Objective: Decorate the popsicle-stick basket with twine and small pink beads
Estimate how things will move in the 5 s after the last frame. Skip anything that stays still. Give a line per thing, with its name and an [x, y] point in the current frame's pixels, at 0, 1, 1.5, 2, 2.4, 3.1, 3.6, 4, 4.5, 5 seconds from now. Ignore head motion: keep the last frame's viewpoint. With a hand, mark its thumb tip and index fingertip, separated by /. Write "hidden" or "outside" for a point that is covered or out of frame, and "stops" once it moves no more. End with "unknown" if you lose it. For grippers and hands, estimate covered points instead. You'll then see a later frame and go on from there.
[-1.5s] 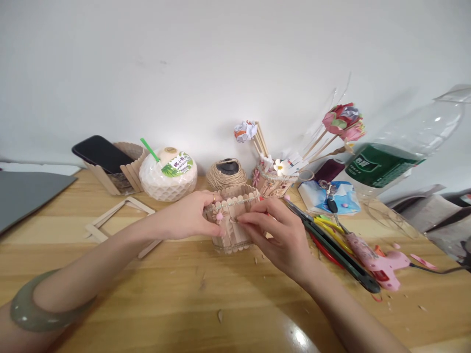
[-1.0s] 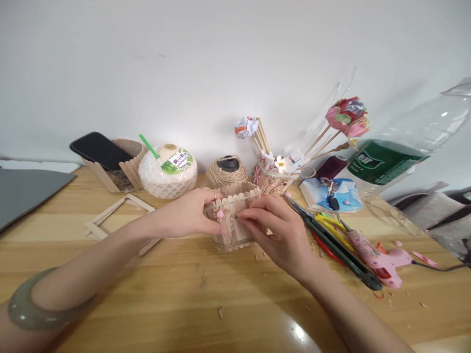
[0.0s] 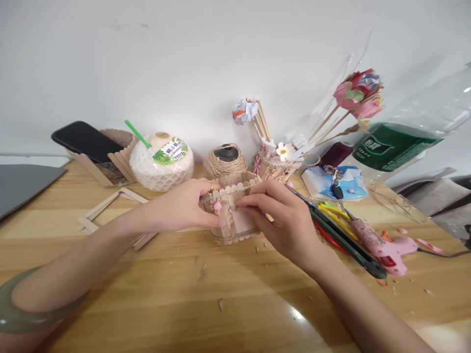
popsicle-stick basket: [233, 209] [235, 209] [237, 203] [231, 201] [229, 200] [231, 197] [232, 205] stops
left hand: [223, 220]/[221, 213] [224, 220]/[221, 213] [227, 220]/[225, 211] [221, 215]/[210, 203] [220, 213]/[210, 201] [220, 211]/[208, 200] [222, 217]/[228, 205] stops
right hand: [247, 203]/[239, 206] [247, 205]/[237, 211] [255, 235]/[253, 244] [214, 265]/[204, 271] [212, 261]/[201, 262] [219, 266]/[209, 270] [254, 204]/[247, 208] [253, 200]/[245, 207] [250, 196]/[245, 205] [245, 193]/[244, 201]

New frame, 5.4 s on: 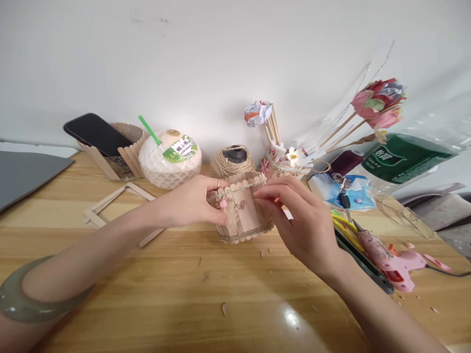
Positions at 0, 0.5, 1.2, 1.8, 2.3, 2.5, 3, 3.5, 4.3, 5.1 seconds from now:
popsicle-stick basket: [242, 208] [240, 208] [243, 205] [233, 207] [234, 206] [234, 207] [234, 204] [234, 213] [237, 220] [236, 220]
left hand: [231, 219]/[235, 209] [233, 219]/[233, 210] [230, 212]/[220, 208] [231, 213]/[222, 212] [233, 212]/[223, 213] [232, 213]/[223, 214] [226, 233]/[232, 205] [237, 202]/[243, 195] [238, 205]/[246, 206] [240, 205]/[250, 207]
right hand: [263, 197]/[253, 199] [256, 206]/[247, 205] [276, 203]/[265, 197] [242, 230]/[247, 204] [242, 230]/[247, 205] [243, 229]/[247, 204] [245, 224]/[249, 194] [248, 222]/[245, 205] [251, 216]/[244, 213] [249, 220]/[243, 216]

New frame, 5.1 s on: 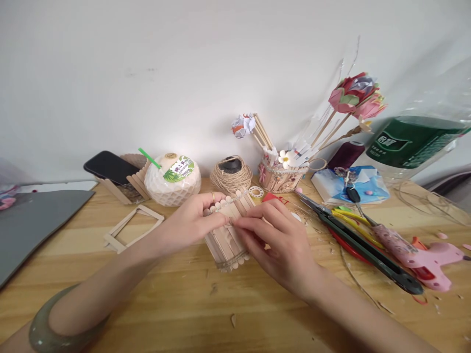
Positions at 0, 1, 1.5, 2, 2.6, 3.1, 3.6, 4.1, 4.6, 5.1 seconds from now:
popsicle-stick basket: [230, 229] [231, 230] [230, 230] [233, 236] [236, 239] [236, 238] [240, 242] [241, 245] [245, 247] [247, 245]
left hand: [232, 215]/[242, 215] [228, 218]/[240, 218] [231, 216]/[238, 218] [237, 218]/[245, 219] [235, 236]/[244, 221] [235, 234]/[243, 224] [231, 243]/[237, 231] [229, 247]/[237, 233] [230, 241]/[239, 230] [239, 237]/[244, 228]
right hand: [241, 228]/[235, 225] [242, 232]/[236, 229] [241, 233]/[234, 231] [251, 228]/[239, 218] [248, 233]/[234, 226] [247, 234]/[233, 226] [247, 233]/[236, 231] [248, 231]/[238, 235] [267, 221]/[255, 224] [279, 202]/[286, 228]

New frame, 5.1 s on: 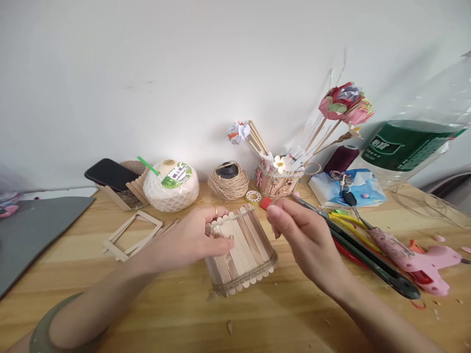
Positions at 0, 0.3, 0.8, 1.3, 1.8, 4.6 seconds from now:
popsicle-stick basket: [241, 250] [236, 248] [234, 248] [242, 250] [236, 247] [295, 219]
pink hot glue gun: [416, 264] [416, 264] [416, 264] [416, 264] [416, 264] [450, 211]
left hand: [233, 242]/[239, 233] [228, 244]/[236, 236] [233, 257]/[241, 227] [225, 261]/[234, 242] [225, 263]/[237, 229] [299, 244]/[279, 203]
right hand: [270, 207]/[277, 233] [246, 239]/[237, 239] [245, 243]/[237, 243] [284, 202]/[283, 215] [244, 242]/[234, 239] [411, 226]/[358, 209]

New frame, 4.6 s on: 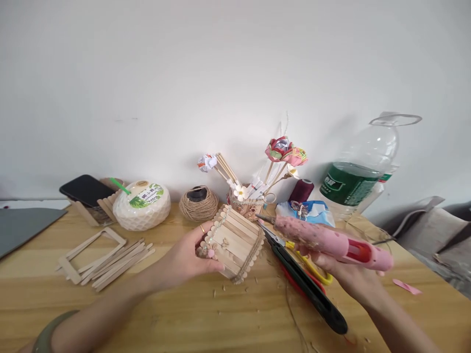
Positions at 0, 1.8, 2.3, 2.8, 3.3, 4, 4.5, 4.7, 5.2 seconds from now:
popsicle-stick basket: [234, 243] [237, 248] [237, 248] [235, 246] [203, 223] [189, 234] [185, 238] [181, 237] [177, 237]
pink hot glue gun: [331, 242] hidden [292, 271] [290, 273] [337, 275] [348, 316] [344, 312] stops
left hand: [228, 267]/[227, 228] [236, 269]/[234, 236] [235, 269]/[233, 235] [233, 267]/[229, 232] [198, 238]/[202, 209] [177, 248]/[191, 217] [172, 249]/[191, 213] [171, 249]/[185, 215] [166, 247]/[182, 214]

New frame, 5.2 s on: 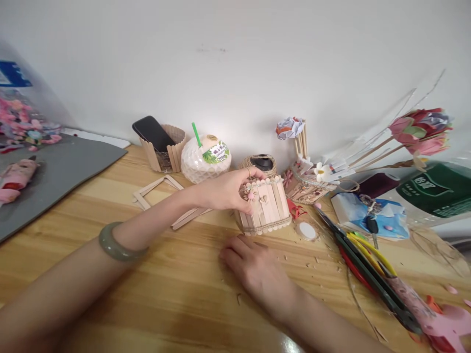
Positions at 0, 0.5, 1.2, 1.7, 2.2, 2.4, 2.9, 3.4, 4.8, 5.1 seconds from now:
popsicle-stick basket: [264, 205] [265, 211] [281, 211] [285, 235] stops
small wooden petal piece: hidden [291, 234] [327, 223] [290, 233] [289, 233] [290, 236] [316, 230] [306, 232] [310, 241] [307, 240]
left hand: [255, 212]/[268, 183] [258, 218]/[271, 188] [272, 219]/[277, 182] [276, 247]/[283, 211] [279, 248]/[286, 212] [277, 247]/[284, 213] [281, 248]/[287, 212] stops
right hand: [229, 260]/[225, 264] [303, 239]/[291, 235] [331, 224]/[331, 214] [298, 237]/[291, 229] [294, 238]/[291, 228] [297, 239]/[296, 234] [323, 234]/[318, 234] [314, 235]/[309, 237] [318, 242]/[317, 245] [318, 242]/[309, 241]

